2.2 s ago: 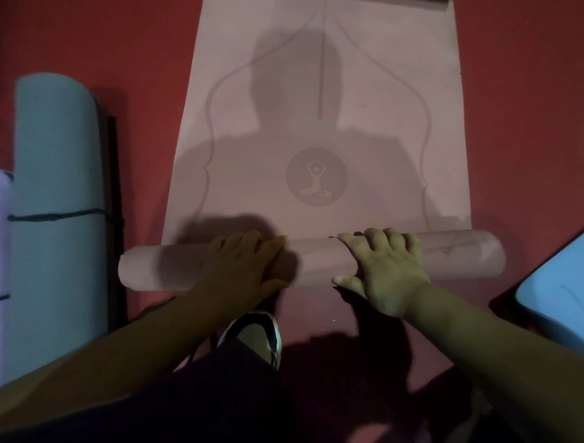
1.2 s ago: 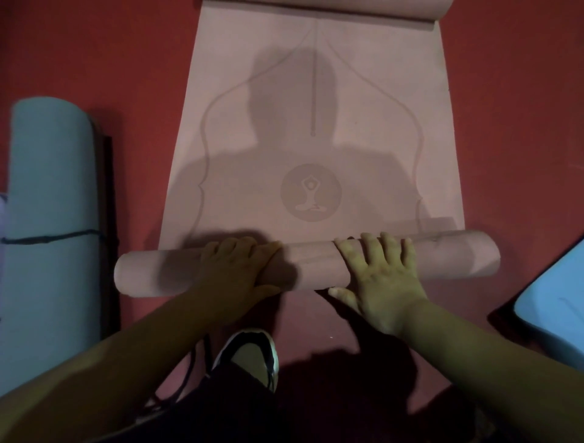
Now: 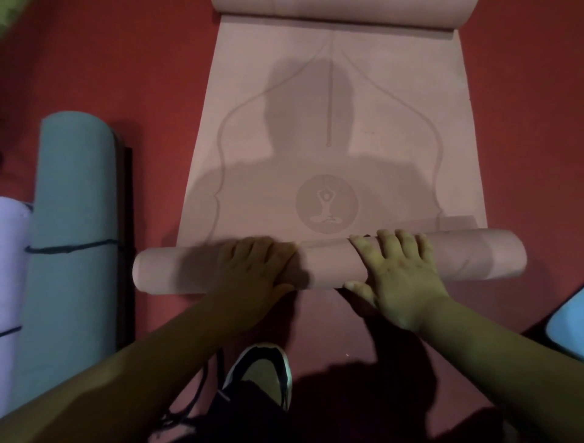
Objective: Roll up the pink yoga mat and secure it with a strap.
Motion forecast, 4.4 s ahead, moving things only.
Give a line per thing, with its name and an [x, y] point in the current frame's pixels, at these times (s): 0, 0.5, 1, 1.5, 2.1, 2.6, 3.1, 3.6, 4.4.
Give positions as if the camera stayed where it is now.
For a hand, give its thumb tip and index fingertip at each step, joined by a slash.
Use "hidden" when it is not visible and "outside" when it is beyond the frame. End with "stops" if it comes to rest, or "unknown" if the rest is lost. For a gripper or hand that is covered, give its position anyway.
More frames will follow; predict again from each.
pink yoga mat: [330, 168] [329, 165] [329, 161] [330, 154] [330, 148] [331, 144] [332, 139] [333, 135] [332, 128]
left hand: [290, 285]/[284, 247] [294, 276]/[285, 237] [296, 272]/[278, 234] [293, 262]/[281, 221] [294, 256]/[285, 214] [293, 255]/[287, 208] [294, 250]/[288, 202] [296, 239]/[288, 193] [294, 233]/[292, 184]
right hand: [347, 282]/[360, 245] [350, 270]/[363, 234] [349, 258]/[362, 225] [348, 248]/[362, 213] [346, 239]/[363, 204] [346, 233]/[361, 198] [347, 226]/[361, 191] [348, 220]/[360, 185] [350, 214]/[363, 176]

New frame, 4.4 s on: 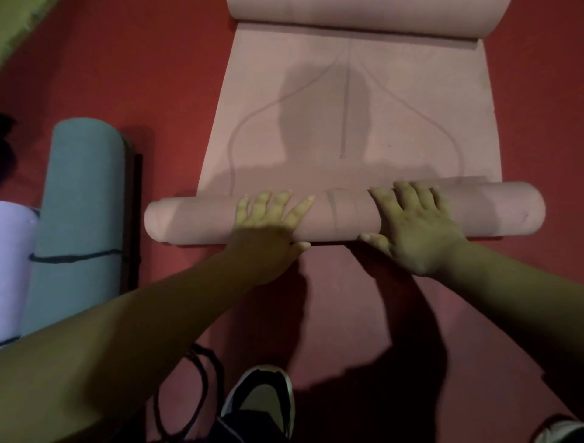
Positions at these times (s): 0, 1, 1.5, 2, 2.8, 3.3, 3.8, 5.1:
pink yoga mat: [348, 142] [351, 123] [351, 112] [356, 141] [359, 236] [353, 234] [352, 225] [355, 219]
left hand: [304, 249]/[303, 198] [306, 237]/[304, 181] [311, 217]/[306, 159] [309, 253]/[307, 197] [310, 377]/[313, 304] [321, 385]/[321, 311] [306, 350]/[315, 298] [321, 340]/[313, 275]
right hand: [364, 233]/[378, 192] [361, 214]/[372, 172] [359, 215]/[365, 165] [369, 244]/[368, 193] [371, 386]/[380, 313] [367, 375]/[377, 301] [376, 363]/[395, 300] [373, 329]/[381, 267]

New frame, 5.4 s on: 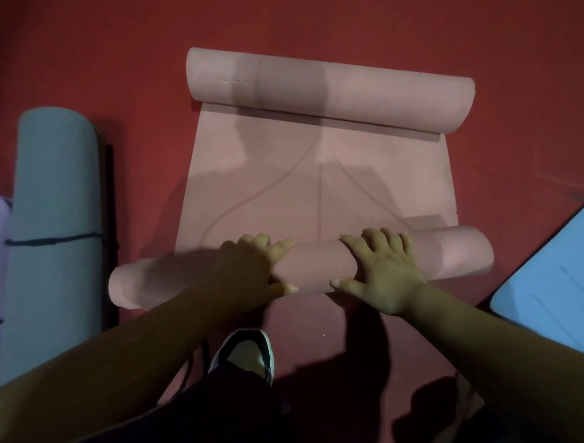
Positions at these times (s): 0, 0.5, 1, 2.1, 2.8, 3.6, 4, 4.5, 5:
pink yoga mat: [317, 192] [316, 190] [316, 189] [318, 178] [320, 174] [319, 169] [320, 168] [320, 164] [320, 161]
left hand: [294, 288]/[287, 238] [294, 288]/[282, 240] [293, 287]/[282, 239] [288, 270]/[280, 225] [286, 268]/[283, 219] [280, 263]/[279, 220] [275, 260]/[275, 217] [272, 255]/[274, 213] [270, 252]/[274, 212]
right hand: [334, 281]/[344, 236] [336, 276]/[343, 229] [337, 276]/[342, 225] [335, 263]/[342, 213] [337, 250]/[342, 210] [340, 247]/[345, 208] [340, 243]/[345, 204] [341, 238]/[347, 197] [341, 232]/[348, 192]

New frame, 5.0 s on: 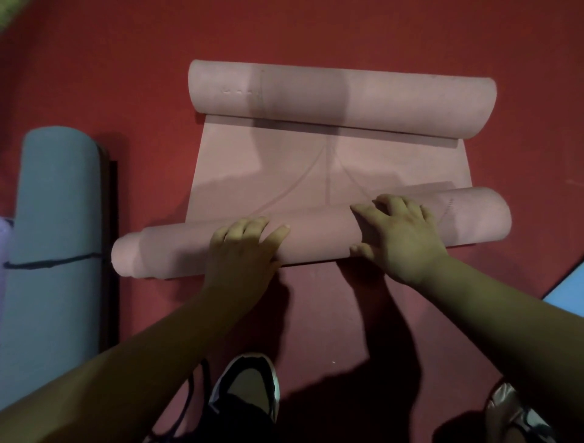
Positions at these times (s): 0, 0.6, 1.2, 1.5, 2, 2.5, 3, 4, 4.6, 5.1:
pink yoga mat: [326, 174] [326, 170] [326, 166] [326, 164] [326, 160] [326, 157] [327, 154] [326, 149] [325, 145] [324, 138]
left hand: [273, 271]/[277, 228] [271, 261]/[275, 221] [266, 253]/[271, 210] [264, 254]/[272, 211] [264, 247]/[271, 201] [267, 241]/[270, 196] [266, 232]/[269, 188] [266, 210]/[273, 168] [271, 211]/[270, 165] [285, 195]/[274, 138]
right hand: [350, 250]/[356, 206] [352, 244]/[359, 203] [353, 237]/[359, 194] [351, 229]/[357, 187] [352, 221]/[356, 183] [352, 217]/[355, 180] [354, 212]/[357, 174] [356, 202]/[356, 165] [351, 193]/[355, 154] [342, 192]/[348, 132]

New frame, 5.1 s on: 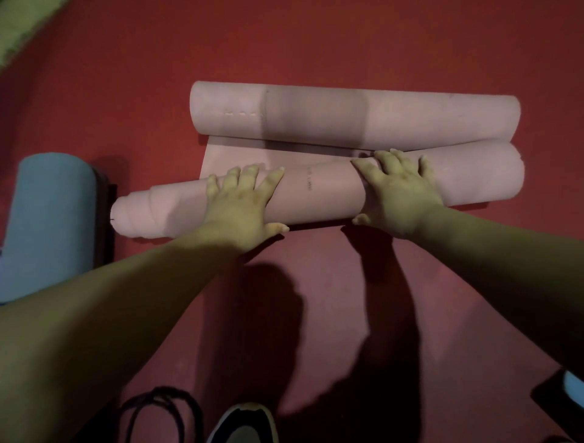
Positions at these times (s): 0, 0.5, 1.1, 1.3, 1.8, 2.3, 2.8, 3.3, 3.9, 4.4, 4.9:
pink yoga mat: [331, 164] [341, 206] [364, 303] [356, 300] [350, 291] [357, 290] [358, 277] [360, 269] [359, 259] [361, 254] [362, 250]
left hand: [289, 225]/[277, 164] [287, 276]/[273, 219] [299, 382]/[290, 305] [305, 381]/[294, 299] [315, 337]/[295, 282] [312, 360]/[291, 316] [313, 316]/[294, 270] [317, 308]/[294, 266] [319, 291]/[298, 246] [321, 284]/[300, 238] [323, 283]/[303, 239]
right hand: [351, 222]/[358, 157] [368, 263]/[369, 203] [391, 385]/[395, 306] [389, 382]/[392, 302] [371, 311]/[395, 253] [364, 288]/[392, 238] [383, 263]/[399, 223] [381, 254]/[398, 213] [379, 243]/[399, 204] [379, 235]/[400, 196] [375, 230]/[401, 191]

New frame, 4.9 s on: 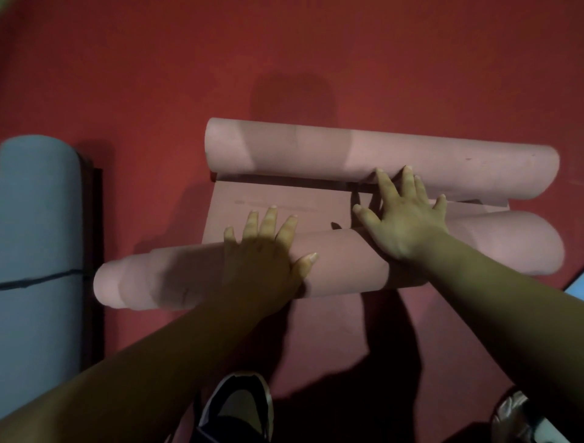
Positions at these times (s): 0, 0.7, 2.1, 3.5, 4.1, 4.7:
pink yoga mat: [347, 224] [345, 216] [343, 198] [345, 213] [347, 262] [345, 249]
left hand: [310, 255]/[291, 215] [310, 243]/[290, 206] [312, 230]/[296, 191] [313, 276]/[304, 214] [322, 336]/[306, 264] [325, 301]/[302, 249]
right hand: [359, 205]/[383, 168] [359, 198]/[384, 164] [359, 176]/[383, 147] [357, 191]/[369, 162] [367, 235]/[381, 194] [364, 216]/[379, 175]

